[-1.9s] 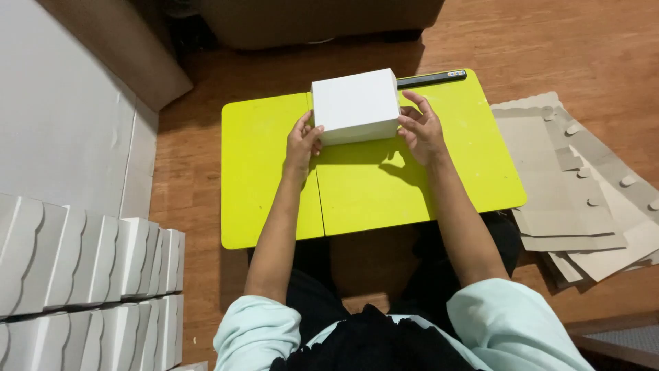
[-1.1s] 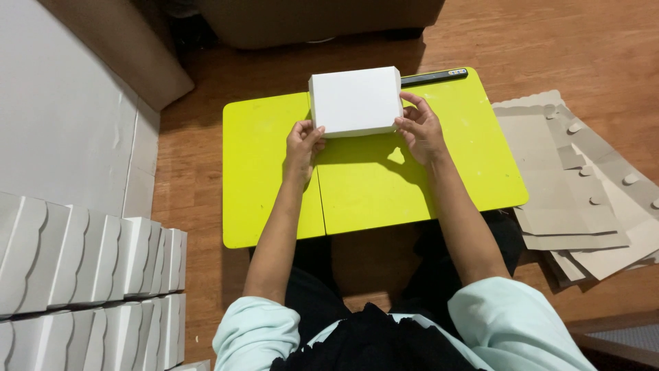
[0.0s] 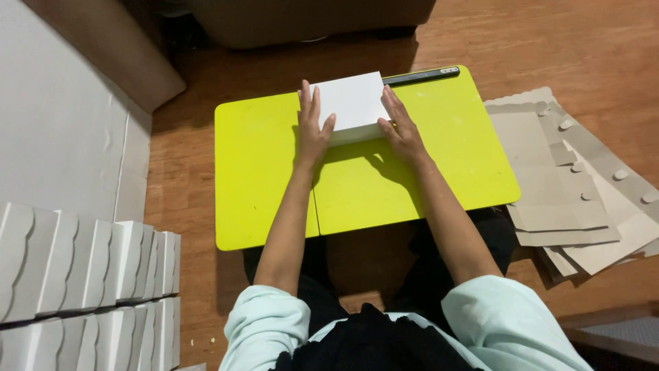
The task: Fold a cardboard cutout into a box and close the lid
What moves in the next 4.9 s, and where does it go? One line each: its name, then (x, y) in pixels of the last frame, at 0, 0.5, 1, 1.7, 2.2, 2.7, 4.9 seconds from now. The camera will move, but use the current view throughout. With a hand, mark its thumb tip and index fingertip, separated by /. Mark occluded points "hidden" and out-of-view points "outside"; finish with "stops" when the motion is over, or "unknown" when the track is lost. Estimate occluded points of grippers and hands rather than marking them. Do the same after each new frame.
white folded cardboard box: (348, 107) (352, 112) (352, 111) (346, 110) (318, 122) (247, 183) (96, 124)
left hand: (333, 112)/(317, 86) (331, 121)/(310, 91) (332, 120)/(310, 97) (329, 116)/(305, 96) (297, 135)/(278, 123) (227, 203)/(198, 196) (54, 153)/(5, 161)
right hand: (381, 117)/(382, 89) (381, 116)/(390, 83) (379, 116)/(383, 89) (384, 105)/(380, 85) (356, 111)/(352, 95) (285, 161)/(274, 145) unknown

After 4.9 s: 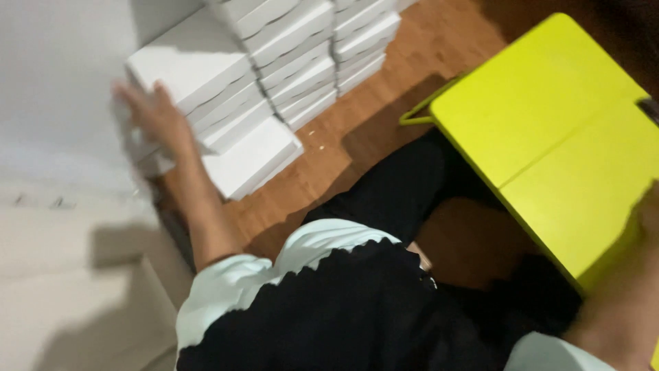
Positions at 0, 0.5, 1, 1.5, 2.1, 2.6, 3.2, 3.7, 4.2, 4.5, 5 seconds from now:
scalloped cardboard box cutout: (608, 214) (608, 214) (608, 214) (608, 214) (608, 214) (657, 260) (644, 246) outside (482, 186) (465, 178) (463, 183)
left hand: (152, 83)/(113, 81) (346, 97)/(315, 60) (444, 95)/(438, 58) (446, 131)/(434, 102) (455, 137)/(445, 109) (451, 138)/(441, 109) (453, 136)/(443, 107) (449, 132)/(439, 104) (406, 127)/(403, 90) (382, 134)/(391, 87) (373, 146)/(374, 111)

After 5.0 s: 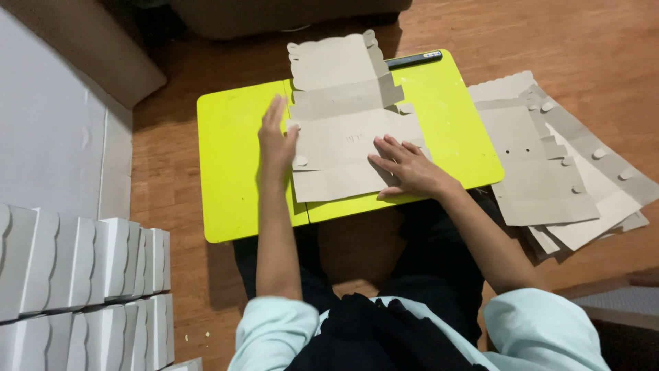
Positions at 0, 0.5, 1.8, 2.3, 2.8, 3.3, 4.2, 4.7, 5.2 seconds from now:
scalloped cardboard box cutout: (350, 121) (349, 115) (349, 99) (342, 101) (341, 105) (329, 101) (329, 105) (328, 106) (321, 99)
left hand: (296, 131)/(287, 101) (316, 178)/(321, 169) (321, 136)/(305, 116) (301, 152)/(303, 165) (324, 158)/(325, 151) (334, 171)/(336, 171) (328, 165)/(312, 134) (314, 126)/(297, 102) (312, 117)/(281, 80)
right hand: (377, 200)/(371, 157) (384, 163)/(376, 154) (411, 112)/(417, 98) (412, 139)/(418, 103) (401, 144)/(399, 122) (370, 166)/(365, 143) (348, 172)/(355, 121) (349, 121)/(355, 93) (341, 116)/(362, 67)

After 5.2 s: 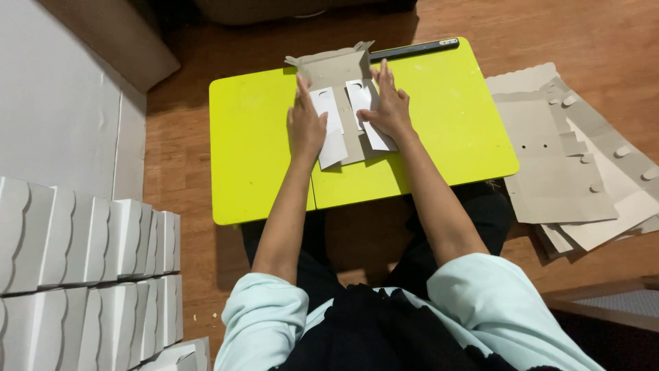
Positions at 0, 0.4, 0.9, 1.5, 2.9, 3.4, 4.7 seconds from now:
scalloped cardboard box cutout: (340, 101) (343, 104) (345, 107) (350, 112) (354, 119) (355, 121) (350, 107)
left hand: (327, 114)/(296, 76) (332, 109)/(324, 91) (353, 131)/(337, 110) (337, 123)/(322, 104) (333, 175)/(337, 162) (358, 198)/(362, 173) (308, 141)/(305, 124)
right hand: (357, 114)/(382, 63) (356, 109)/(358, 91) (359, 133)/(362, 110) (377, 151)/(382, 112) (419, 145)/(408, 140) (420, 143)/(411, 135) (393, 165)/(396, 146)

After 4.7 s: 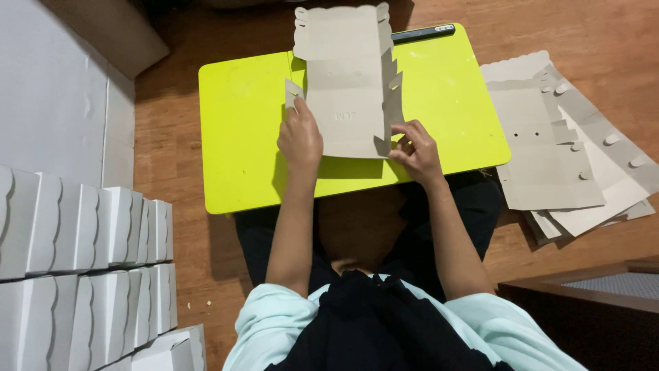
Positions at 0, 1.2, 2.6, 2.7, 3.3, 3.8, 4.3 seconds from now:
scalloped cardboard box cutout: (344, 89) (353, 88) (357, 75) (357, 74) (358, 71) stops
left hand: (302, 124)/(299, 106) (310, 137)/(308, 108) (399, 110)/(399, 106) (397, 108)/(396, 105) (396, 112)/(395, 112) stops
right hand: (387, 148)/(391, 129) (390, 149)/(399, 140) (409, 116)/(411, 106) (407, 115)/(412, 103) (403, 119)/(416, 103) (401, 117)/(415, 106) (402, 120)/(409, 113)

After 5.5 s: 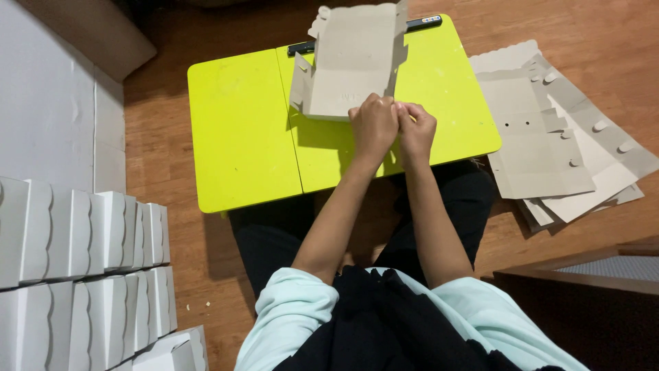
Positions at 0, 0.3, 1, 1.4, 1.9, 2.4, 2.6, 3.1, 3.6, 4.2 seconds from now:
left hand: (395, 107)/(394, 107) (400, 111)/(404, 86) (324, 118)/(324, 109) (320, 124)/(310, 102) (333, 119)/(321, 114) (333, 125)/(319, 112) (335, 129)/(321, 116) (331, 125)/(317, 112) stops
right hand: (398, 103)/(393, 107) (401, 105)/(401, 99) (411, 99)/(413, 90) (331, 122)/(333, 123) (339, 117)/(339, 110) (342, 119)/(338, 119) (345, 123)/(340, 120) (338, 124)/(332, 119) (341, 125)/(335, 103) (336, 121)/(330, 114)

